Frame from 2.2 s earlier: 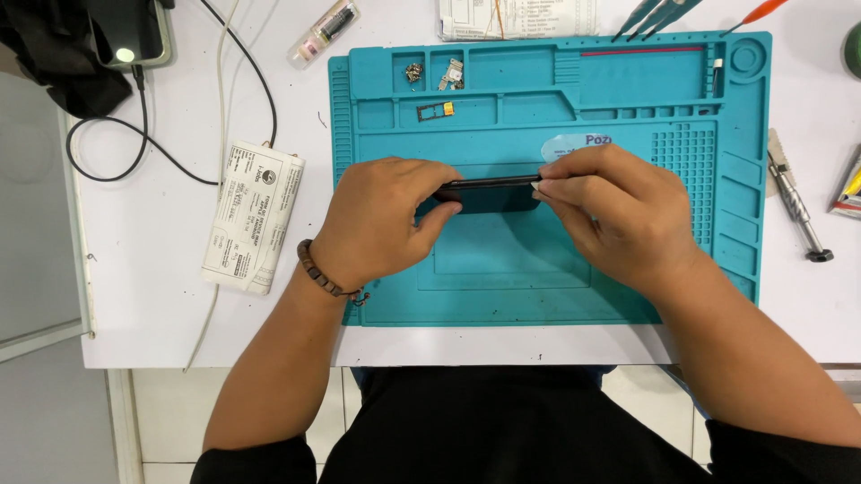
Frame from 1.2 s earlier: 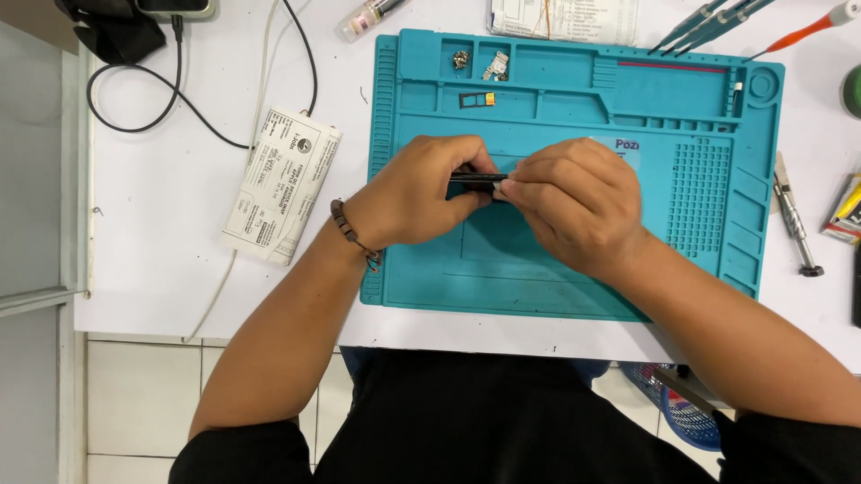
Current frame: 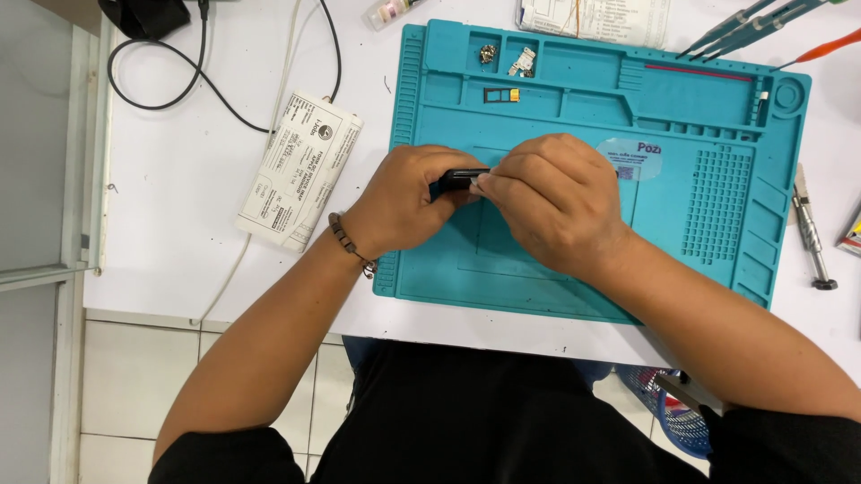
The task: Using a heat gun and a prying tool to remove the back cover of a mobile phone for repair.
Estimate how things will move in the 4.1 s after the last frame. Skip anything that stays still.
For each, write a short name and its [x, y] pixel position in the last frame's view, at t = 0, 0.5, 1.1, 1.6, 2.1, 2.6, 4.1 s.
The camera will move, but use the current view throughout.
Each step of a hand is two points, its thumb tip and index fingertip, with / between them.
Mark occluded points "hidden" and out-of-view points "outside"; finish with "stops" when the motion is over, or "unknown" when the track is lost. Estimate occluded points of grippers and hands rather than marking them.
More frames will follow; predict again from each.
black mobile phone: [482, 179] [516, 174] [534, 182] [535, 177] [606, 173] [615, 196] [599, 195]
left hand: [474, 190]/[491, 173] [471, 183]/[486, 169] [466, 192]/[492, 167] [489, 200]/[515, 166] [602, 185]/[594, 173] [644, 210]/[649, 189] [618, 193]/[639, 184]
right hand: [478, 168]/[487, 184] [471, 167]/[474, 184] [481, 165]/[481, 184] [615, 160]/[618, 164] [651, 162]/[657, 161] [672, 188]/[678, 185] [663, 194]/[652, 193]

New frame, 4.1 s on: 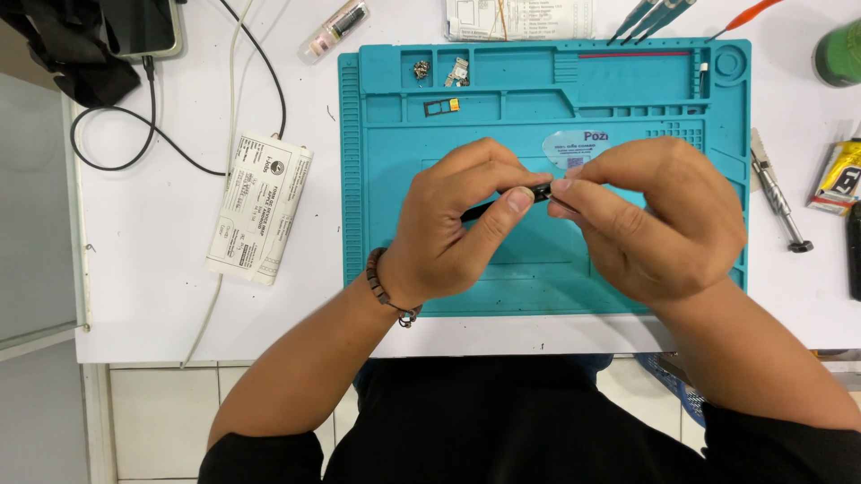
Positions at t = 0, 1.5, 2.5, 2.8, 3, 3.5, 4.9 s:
black mobile phone: [509, 199] [521, 197] [508, 215] [506, 212] [500, 213] [481, 218] [474, 201]
thin metal prying blade: hidden hidden [556, 213] [555, 219] [546, 225] [524, 230] [522, 217]
left hand: [523, 195]/[548, 182] [511, 206]/[524, 189] [506, 211]/[531, 200] [500, 204]/[527, 197] [513, 208]/[523, 206] [495, 209]/[507, 218] [496, 192]/[508, 198]
right hand: [564, 190]/[557, 190] [587, 191]/[576, 184] [566, 209]/[578, 211] [567, 218]/[575, 217] [566, 228]/[565, 228] [560, 247]/[539, 242] [543, 217]/[536, 226]

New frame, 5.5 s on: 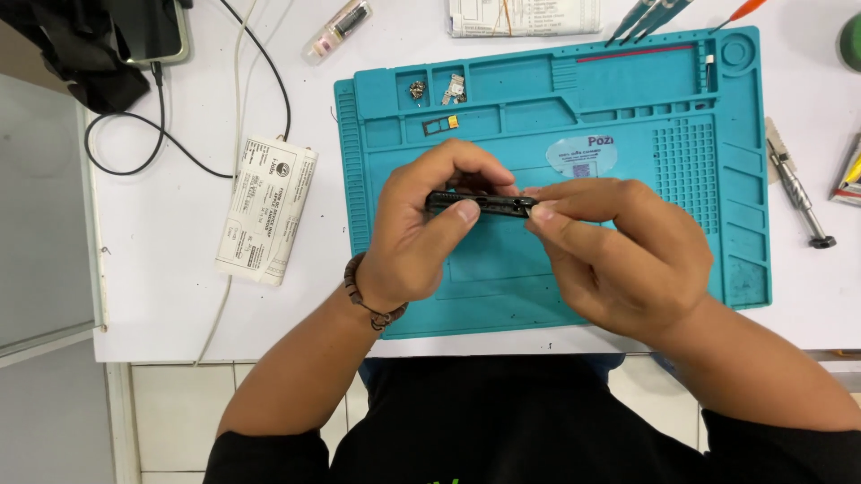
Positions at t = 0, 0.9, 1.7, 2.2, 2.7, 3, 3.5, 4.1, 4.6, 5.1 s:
black mobile phone: [482, 204] [470, 206] [469, 202] [470, 216] [469, 224] [479, 222] [485, 215] [492, 216] [489, 228] [502, 220]
thin metal prying blade: [530, 218] [502, 222] [489, 219] [495, 229] [500, 239] [503, 245] hidden hidden hidden [515, 235]
left hand: [475, 199]/[504, 186] [471, 209]/[494, 187] [470, 207]/[505, 188] [468, 229]/[509, 199] [470, 234]/[513, 214] [462, 226]/[508, 196] [510, 221]/[522, 199] [469, 218]/[490, 204] [466, 225]/[501, 212] [466, 226]/[502, 216]
right hand: [545, 217]/[539, 228] [517, 204]/[512, 221] [510, 205]/[501, 216] [507, 207]/[505, 228] [497, 217]/[503, 237] [524, 239]/[521, 245] [532, 220]/[538, 223] [537, 226]/[538, 223] [525, 235]/[530, 229] [527, 234]/[524, 231]

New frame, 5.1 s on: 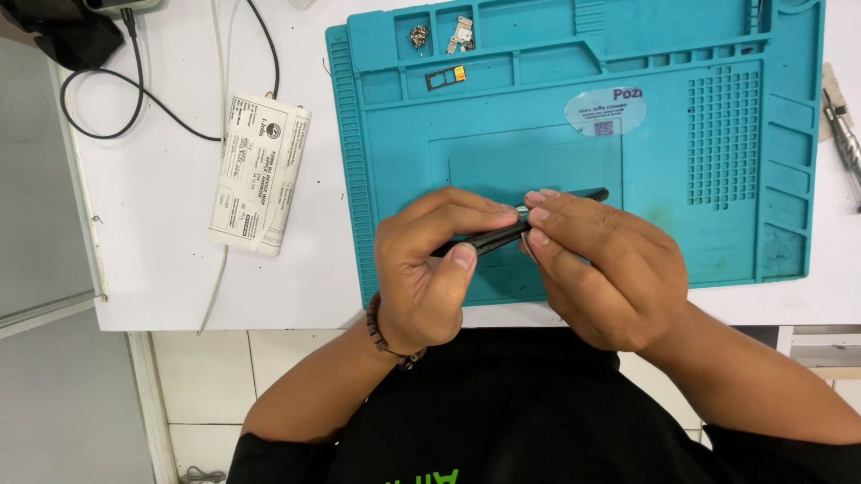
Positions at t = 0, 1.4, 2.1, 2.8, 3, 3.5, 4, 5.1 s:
black mobile phone: [511, 229] [514, 221] [512, 223] [500, 222] [493, 219] [496, 206] [485, 211] [526, 204]
thin metal prying blade: [526, 242] hidden [535, 238] [530, 229] [523, 228] [607, 185] [579, 206] hidden
left hand: [472, 244]/[511, 223] [449, 238]/[496, 223] [443, 245]/[490, 224] [430, 232]/[480, 215] [423, 233]/[476, 215] [435, 222]/[459, 206] [435, 212]/[452, 206] [511, 209]/[510, 218]
right hand: [539, 240]/[535, 237] [553, 225]/[556, 226] [542, 228]/[544, 230] [535, 217]/[538, 216] [534, 218]/[531, 213] [601, 177]/[609, 176] [581, 191]/[582, 199] [565, 198]/[560, 212]

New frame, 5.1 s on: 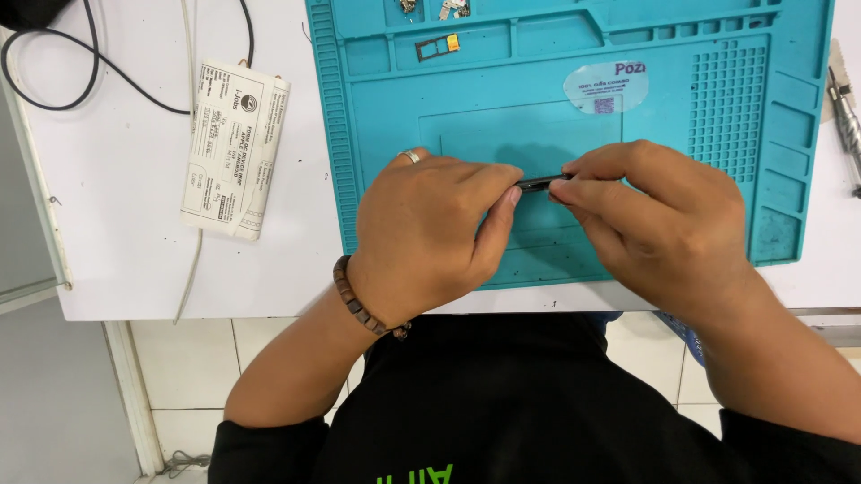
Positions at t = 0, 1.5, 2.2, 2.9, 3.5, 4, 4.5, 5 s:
black mobile phone: [525, 186] [487, 163] [546, 197] [557, 204] [564, 197] [565, 205] [572, 196] [500, 188]
thin metal prying blade: hidden [631, 203] [640, 202] [646, 215] [605, 213] [579, 231] [596, 215] [622, 186]
left hand: [510, 190]/[507, 201] [456, 182]/[464, 147] [506, 210]/[522, 183] [518, 217]/[536, 187] [555, 213]/[565, 182] [562, 219]/[575, 185] [582, 202]/[589, 182] [581, 178]/[552, 196]
right hand: [566, 179]/[561, 194] [630, 193]/[621, 184] [641, 185]/[620, 180] [652, 196]/[634, 199] [620, 192]/[618, 195] [602, 209]/[588, 198] [623, 200]/[611, 187] [637, 172]/[621, 173]

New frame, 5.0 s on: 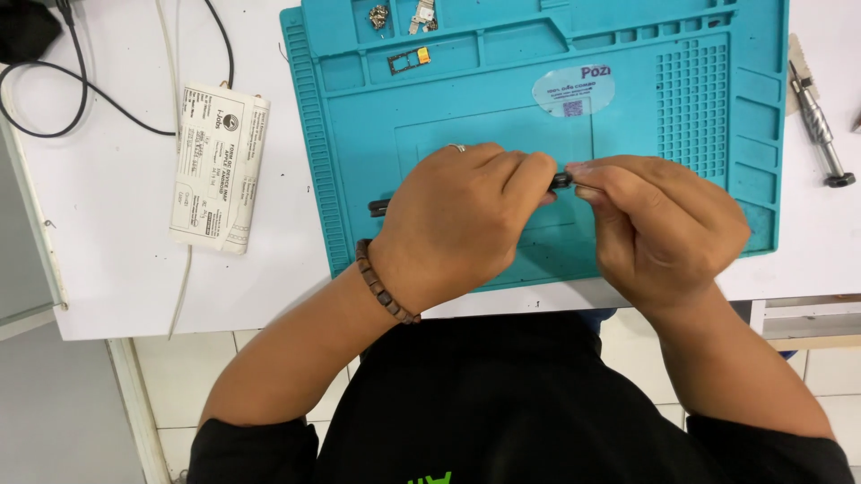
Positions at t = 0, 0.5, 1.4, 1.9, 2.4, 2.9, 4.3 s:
black mobile phone: [471, 194] [477, 189] [485, 181] [509, 179] [487, 190] [479, 198] [505, 223]
thin metal prying blade: [585, 187] [590, 174] [580, 167] [587, 172] [569, 183] [516, 201] hidden
left hand: [547, 181]/[521, 200] [554, 180]/[527, 198] [523, 174]/[539, 178] [497, 189]/[479, 199] [497, 208]/[486, 188] [491, 206]/[487, 210] [493, 260]/[509, 190]
right hand: [597, 173]/[584, 174] [605, 163]/[597, 172] [589, 160]/[590, 154] [595, 163]/[593, 162] [574, 171]/[572, 166] [521, 186]/[528, 186] [609, 210]/[577, 147]

